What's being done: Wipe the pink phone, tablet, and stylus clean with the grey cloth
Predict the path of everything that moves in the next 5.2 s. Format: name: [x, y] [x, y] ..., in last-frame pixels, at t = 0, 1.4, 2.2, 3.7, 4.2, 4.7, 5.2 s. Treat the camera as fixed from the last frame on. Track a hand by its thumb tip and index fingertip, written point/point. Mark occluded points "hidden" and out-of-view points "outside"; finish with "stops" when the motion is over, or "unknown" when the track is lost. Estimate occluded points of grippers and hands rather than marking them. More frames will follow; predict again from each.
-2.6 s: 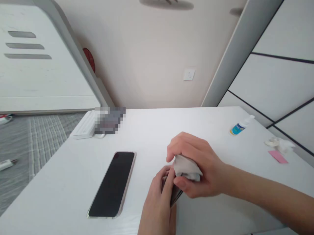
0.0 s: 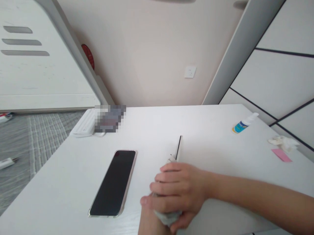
grey cleaning cloth: [168, 196] [166, 193] [173, 174] [171, 173] [169, 180] [168, 197] [168, 197]
small black tablet with silver edge: hidden [177, 158] [175, 178] [173, 178] [173, 175] [175, 167] [176, 160]
right hand: [167, 224]/[148, 191] [164, 218]/[146, 188] [166, 206]/[155, 173] [165, 196]/[154, 183] [161, 209]/[150, 187] outside/[145, 199] outside/[143, 202]

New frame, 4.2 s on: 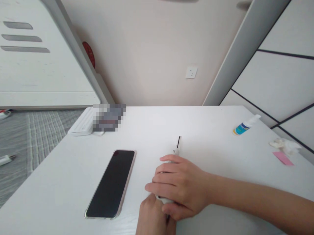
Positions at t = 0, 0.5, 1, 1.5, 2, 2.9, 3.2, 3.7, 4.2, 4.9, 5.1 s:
grey cleaning cloth: [169, 181] [168, 199] [167, 200] [169, 193] [166, 197] [166, 191] [172, 170] [165, 195] [165, 195] [163, 199] [177, 149]
small black tablet with silver edge: [173, 176] [174, 168] [176, 161] [176, 174] [180, 153] [179, 149] [170, 195] [175, 168] [179, 148] [173, 173] [171, 182]
right hand: [160, 213]/[149, 189] outside/[143, 201] outside/[142, 205] outside/[148, 187] outside/[148, 186] [166, 227]/[148, 176] [167, 193]/[154, 166] [168, 223]/[148, 183] [172, 212]/[151, 174] outside/[147, 185] [174, 185]/[160, 145]

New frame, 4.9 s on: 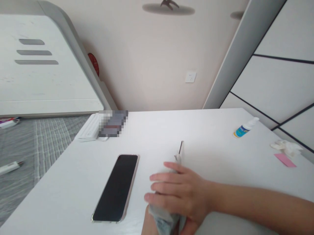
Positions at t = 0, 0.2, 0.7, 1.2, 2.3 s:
grey cleaning cloth: [167, 202] [179, 153] [173, 183] [170, 201] [179, 162]
small black tablet with silver edge: [175, 177] [173, 185] [171, 206] [181, 151] [174, 191]
right hand: outside/[151, 189] [177, 187]/[163, 150] [174, 226]/[155, 172] outside/[152, 181] [176, 200]/[162, 149]

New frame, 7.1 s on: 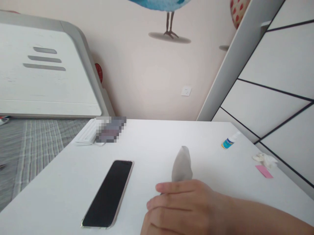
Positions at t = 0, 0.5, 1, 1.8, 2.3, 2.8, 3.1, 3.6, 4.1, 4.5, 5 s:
grey cleaning cloth: [182, 170] [185, 178] [183, 184] [175, 195] [164, 195] [174, 180] [169, 185] [173, 188] [172, 190] [202, 180] [214, 183]
small black tablet with silver edge: hidden [171, 205] [166, 197] [163, 196] [171, 189] [163, 202] [164, 202] [163, 206] [170, 195] [194, 191] [193, 203]
right hand: [160, 225]/[154, 226] [181, 206]/[163, 199] [164, 217]/[166, 180] outside/[168, 194] outside/[146, 224] outside/[163, 186] [162, 234]/[160, 191] [163, 233]/[164, 188] outside/[161, 200] [208, 195]/[199, 179] [222, 199]/[213, 185]

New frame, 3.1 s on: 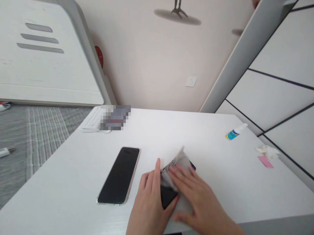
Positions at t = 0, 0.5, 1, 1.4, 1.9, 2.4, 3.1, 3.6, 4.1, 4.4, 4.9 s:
grey cleaning cloth: [177, 171] [181, 174] [180, 176] [207, 168] [220, 171] [226, 165] stops
small black tablet with silver edge: [174, 185] [172, 188] [179, 180] [199, 178] [201, 186] stops
pink phone with black screen: [120, 175] [120, 175] [120, 175] [120, 175] [119, 175] [148, 178] [153, 189] [150, 195] [149, 179] [151, 175] [153, 174]
clear phone case: [120, 176] [120, 176] [120, 176] [120, 176] [120, 176] [149, 179] [153, 190] [150, 197] [148, 181] [149, 177] [151, 176]
left hand: [167, 193]/[159, 161] [165, 194]/[161, 162] [162, 193]/[161, 162] [192, 195]/[190, 164] [126, 187]/[106, 164] [144, 188]/[143, 163] [145, 203]/[149, 169] [134, 207]/[151, 175] [143, 191]/[146, 159] [146, 185]/[145, 155] [147, 183]/[149, 154]
right hand: [169, 212]/[167, 176] [170, 212]/[170, 174] [173, 217]/[168, 184] [211, 182]/[202, 167] [225, 185]/[218, 172] [168, 156]/[160, 151] [175, 173]/[172, 178] [175, 185]/[170, 185] [177, 175]/[164, 169] [175, 179]/[161, 163] [174, 182]/[163, 166]

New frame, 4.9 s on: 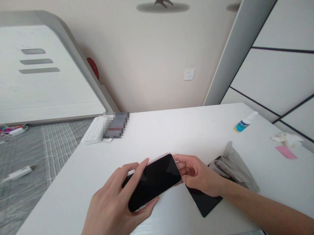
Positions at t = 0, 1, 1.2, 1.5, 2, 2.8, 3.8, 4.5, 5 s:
grey cleaning cloth: [235, 167] [235, 167] [235, 167] [235, 167] [235, 167] hidden [152, 192] [165, 186] [160, 194]
pink phone with black screen: [153, 183] [155, 182] [155, 182] [136, 173] [153, 195] [155, 190] [162, 179] [160, 183] [164, 180]
clear phone case: [154, 183] [160, 183] [161, 183] [158, 173] [162, 146] stops
left hand: [150, 191]/[147, 161] [155, 190]/[155, 160] [156, 190]/[157, 159] [137, 187]/[127, 156] [152, 200]/[149, 173] [151, 210]/[135, 178] [155, 217]/[135, 178] [158, 212]/[134, 175] [153, 215]/[135, 176]
right hand: [177, 189]/[163, 172] [179, 180]/[164, 165] [179, 181]/[164, 166] [177, 166]/[166, 158] [203, 136]/[196, 129] unknown

